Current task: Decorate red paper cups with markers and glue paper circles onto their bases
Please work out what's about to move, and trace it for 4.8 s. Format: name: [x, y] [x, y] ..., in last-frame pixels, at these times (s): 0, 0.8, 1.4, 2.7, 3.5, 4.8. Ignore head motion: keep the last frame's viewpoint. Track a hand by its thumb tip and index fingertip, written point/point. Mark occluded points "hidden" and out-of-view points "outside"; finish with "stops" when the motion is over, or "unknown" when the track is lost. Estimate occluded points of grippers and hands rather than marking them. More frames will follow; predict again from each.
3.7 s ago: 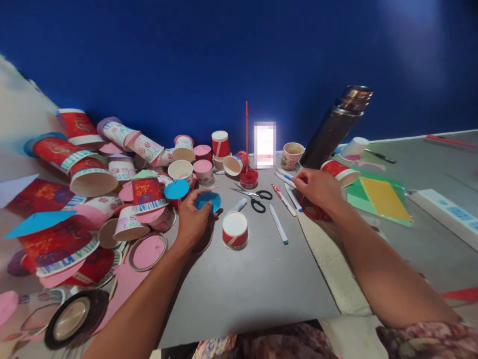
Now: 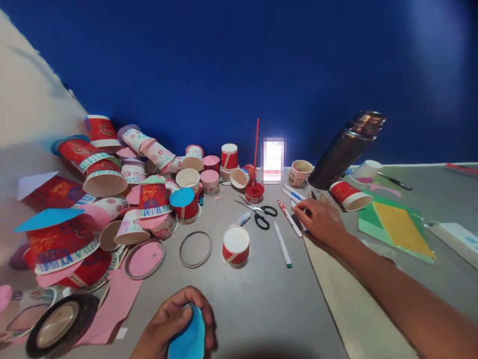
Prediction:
blue paper circle cone: [188, 336] [195, 336] [227, 321] [226, 335] [226, 328] [224, 298]
white glue bottle with blue label: [242, 219] [251, 189] [284, 262] outside [253, 348] [231, 322]
left hand: [200, 304]/[201, 312] [211, 305]/[203, 301] [234, 293]/[228, 285] [226, 313]/[210, 267] [219, 315]/[192, 266] [214, 302]/[205, 263]
right hand: [296, 208]/[297, 212] [255, 197]/[250, 194] [284, 261]/[279, 245] [232, 358]/[221, 343] [245, 339]/[243, 328] [244, 319]/[225, 311]

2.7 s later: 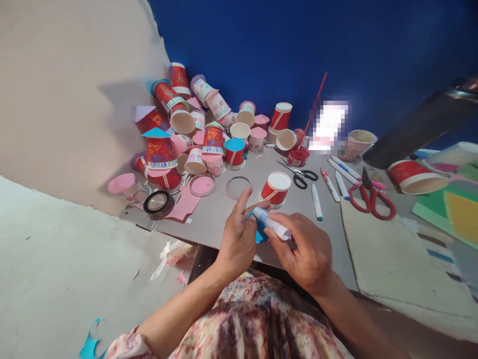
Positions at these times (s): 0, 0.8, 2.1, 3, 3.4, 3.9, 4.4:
blue paper circle cone: [259, 228] [264, 222] [262, 207] [257, 207] stops
white glue bottle with blue label: [273, 224] [288, 222] [270, 212] [265, 212] stops
left hand: [263, 213]/[251, 189] [261, 208]/[240, 183] [256, 203]/[248, 186] [249, 202]/[236, 184] stops
right hand: [268, 230]/[263, 217] [279, 223]/[278, 217] [276, 219]/[264, 209] [266, 218]/[260, 209] stops

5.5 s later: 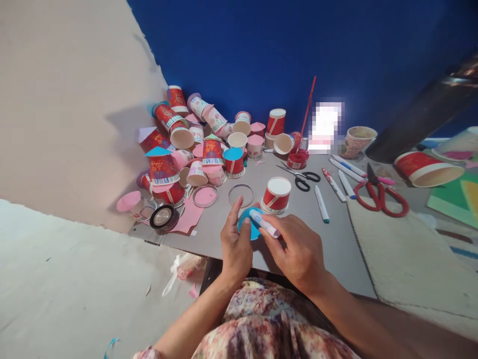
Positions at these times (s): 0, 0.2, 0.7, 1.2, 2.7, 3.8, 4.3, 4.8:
blue paper circle cone: [251, 223] [253, 223] [249, 221] [261, 219] [263, 225] stops
white glue bottle with blue label: [265, 224] [269, 220] [324, 185] [296, 174] [277, 176] [292, 189] [292, 162] [308, 180]
left hand: [251, 214]/[238, 198] [253, 213]/[241, 198] [252, 215]/[252, 207] [264, 216]/[266, 201] [280, 202]/[282, 184] [286, 203]/[285, 188] [285, 207]/[286, 188] [284, 204]/[283, 184]
right hand: [261, 226]/[260, 219] [268, 220]/[267, 214] [321, 188]/[317, 184] [294, 175]/[289, 178] [276, 177]/[277, 183] [289, 188]/[287, 192] [289, 160]/[290, 167] [304, 177]/[304, 186]

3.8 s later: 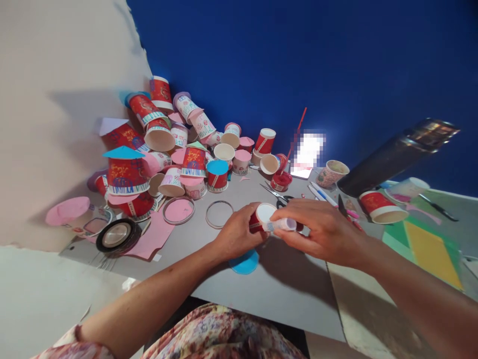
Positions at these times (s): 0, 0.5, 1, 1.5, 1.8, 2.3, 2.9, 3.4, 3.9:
blue paper circle cone: [244, 262] [244, 262] [244, 262] [244, 262] [244, 262] [258, 256] [265, 225] [277, 207] [270, 204]
white glue bottle with blue label: [281, 225] [282, 193] [296, 216] [315, 203] [316, 212] [312, 213] [310, 220] [299, 214] [292, 211]
left hand: [269, 232]/[270, 214] [267, 236]/[270, 215] [267, 233]/[268, 210] [248, 232]/[250, 219] [225, 253]/[236, 253] [253, 281]/[252, 252] [254, 230]/[248, 235] [270, 206]/[259, 213] [264, 200]/[252, 200]
right hand: [278, 225]/[274, 227] [279, 191]/[280, 199] [293, 212]/[291, 220] [312, 203]/[308, 198] [314, 211]/[309, 207] [312, 206]/[312, 212] [310, 202]/[307, 213] [284, 211]/[284, 215] [276, 207]/[283, 215]

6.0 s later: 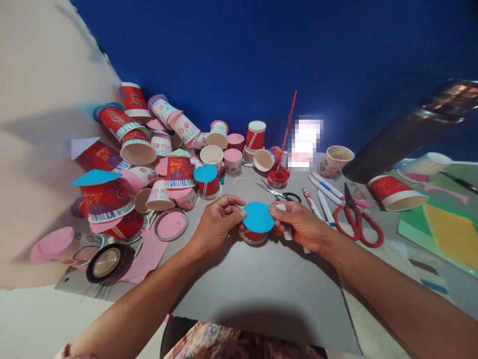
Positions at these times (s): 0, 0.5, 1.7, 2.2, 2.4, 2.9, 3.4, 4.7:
blue paper circle cone: [258, 216] [259, 216] [259, 215] [259, 216] [260, 216] [257, 212] [254, 212] [246, 203]
short red paper cup with white base: [254, 235] [254, 235] [254, 235] [254, 235] [254, 235] [254, 235] [254, 231] [244, 221]
white glue bottle with blue label: [284, 217] [287, 216] [292, 225] [285, 219] [284, 219] [279, 217] [279, 219] hidden
left hand: [250, 211]/[243, 206] [251, 210]/[244, 207] [253, 221]/[256, 205] [253, 222]/[256, 203] [254, 222]/[257, 203] [248, 217]/[252, 201] [251, 224]/[247, 194] [250, 220]/[243, 189]
right hand: [267, 211]/[274, 218] [272, 206]/[276, 214] [270, 223]/[263, 209] [262, 222]/[255, 203] [262, 224]/[255, 205] [261, 223]/[258, 196] [257, 227]/[260, 194] unknown

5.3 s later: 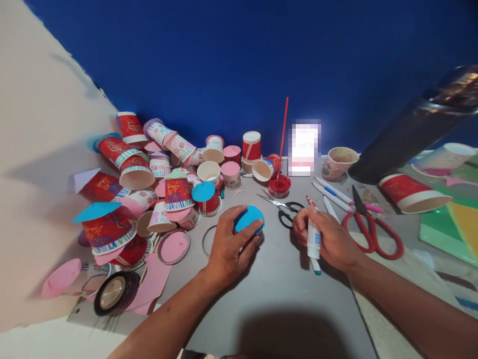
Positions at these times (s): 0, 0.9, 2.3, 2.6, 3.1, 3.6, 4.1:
blue paper circle cone: [249, 219] [247, 222] [241, 214] [261, 228] stops
short red paper cup with white base: [249, 237] [245, 236] [249, 235] [256, 244] stops
white glue bottle with blue label: [314, 237] [314, 237] [322, 223] [300, 207] [314, 217] [284, 204] [282, 212]
left hand: [255, 236]/[263, 222] [254, 236]/[238, 203] [253, 233]/[240, 207] [265, 243]/[257, 215] [266, 242]/[258, 214] [265, 242]/[259, 212] [269, 248]/[256, 211]
right hand: [305, 205]/[301, 231] [306, 206]/[304, 233] [324, 192]/[313, 218] [303, 210]/[295, 204] [286, 223]/[291, 223] [260, 207]/[260, 207] [262, 213]/[261, 217]

